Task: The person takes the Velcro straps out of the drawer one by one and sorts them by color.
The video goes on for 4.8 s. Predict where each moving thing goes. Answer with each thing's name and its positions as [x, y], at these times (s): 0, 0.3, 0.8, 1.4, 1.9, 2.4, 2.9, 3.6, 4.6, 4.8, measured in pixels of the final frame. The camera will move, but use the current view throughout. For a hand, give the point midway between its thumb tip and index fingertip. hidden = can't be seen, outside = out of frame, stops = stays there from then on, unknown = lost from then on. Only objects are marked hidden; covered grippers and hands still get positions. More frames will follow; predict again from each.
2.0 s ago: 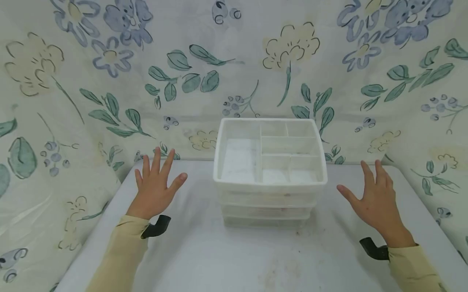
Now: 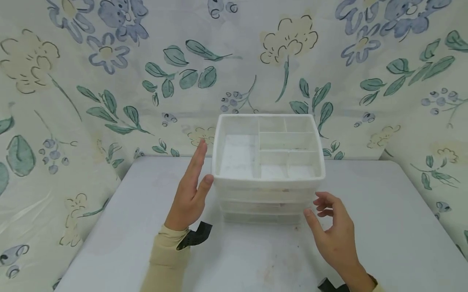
clear plastic drawer: [268, 191] [268, 191] [268, 191] [268, 191] [269, 191] [269, 192] [269, 194] [269, 198] [267, 204] [267, 206]
right hand: [298, 200] [280, 204] [261, 203] [257, 200] [253, 200] [253, 201] [253, 205] [254, 210] [256, 223] [256, 226]

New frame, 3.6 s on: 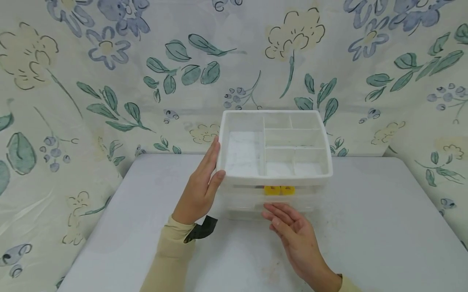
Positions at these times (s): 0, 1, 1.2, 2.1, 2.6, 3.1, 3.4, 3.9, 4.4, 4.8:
clear plastic drawer: [274, 196] [273, 203] [273, 204] [273, 209] stops
right hand: [259, 209] [261, 221] [261, 224] [260, 235] [255, 240] [256, 256] [264, 255] [278, 237] [286, 209] [285, 197]

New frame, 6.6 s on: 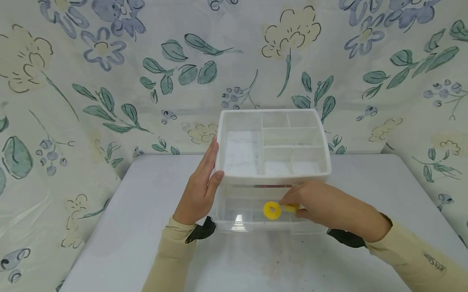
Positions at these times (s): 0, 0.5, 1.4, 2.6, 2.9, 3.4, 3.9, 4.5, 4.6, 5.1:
smaller yellow Velcro roll: [290, 208] [291, 205] [301, 202] [332, 198] [337, 196] [345, 190] [346, 182] [344, 178] [343, 178] [339, 179]
right hand: [275, 213] [276, 211] [283, 205] [313, 200] [320, 198] [328, 190] [328, 183] [326, 179] stops

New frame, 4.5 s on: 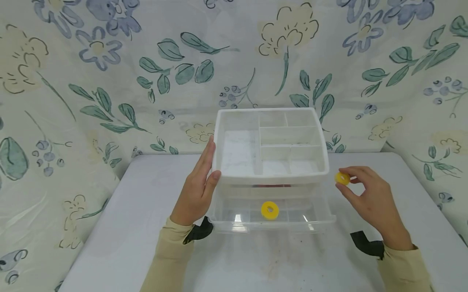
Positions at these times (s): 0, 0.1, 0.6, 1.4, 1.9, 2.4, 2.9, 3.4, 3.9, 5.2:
smaller yellow Velcro roll: [342, 178] [342, 178] [337, 179] [335, 184] [335, 186] [334, 188] stops
right hand: [325, 178] [324, 178] [322, 178] [322, 182] [321, 185] [321, 188] [320, 190] [320, 190] [323, 186] [322, 181]

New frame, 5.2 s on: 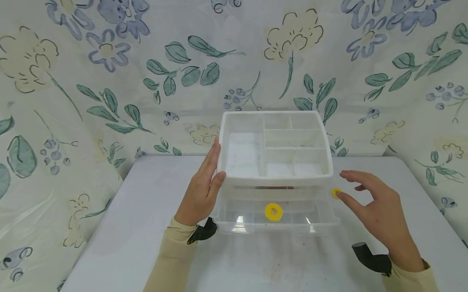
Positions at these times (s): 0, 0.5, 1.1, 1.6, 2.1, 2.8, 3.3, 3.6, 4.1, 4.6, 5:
right hand: [326, 183] [319, 190] [301, 195] [284, 197] [267, 201] [260, 206] [257, 212] [260, 212] [261, 214] [262, 213] [263, 207]

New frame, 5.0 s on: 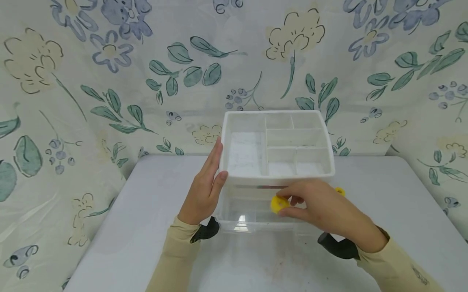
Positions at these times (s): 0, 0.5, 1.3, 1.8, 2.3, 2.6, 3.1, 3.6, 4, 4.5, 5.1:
larger yellow Velcro roll: [280, 204] [287, 198] [307, 194] [322, 192] [333, 188] [339, 186] [349, 184] [352, 180] stops
right hand: [265, 207] [272, 201] [293, 195] [308, 192] [320, 188] [325, 187] [335, 183] [337, 178] [339, 177] [340, 177] [339, 181]

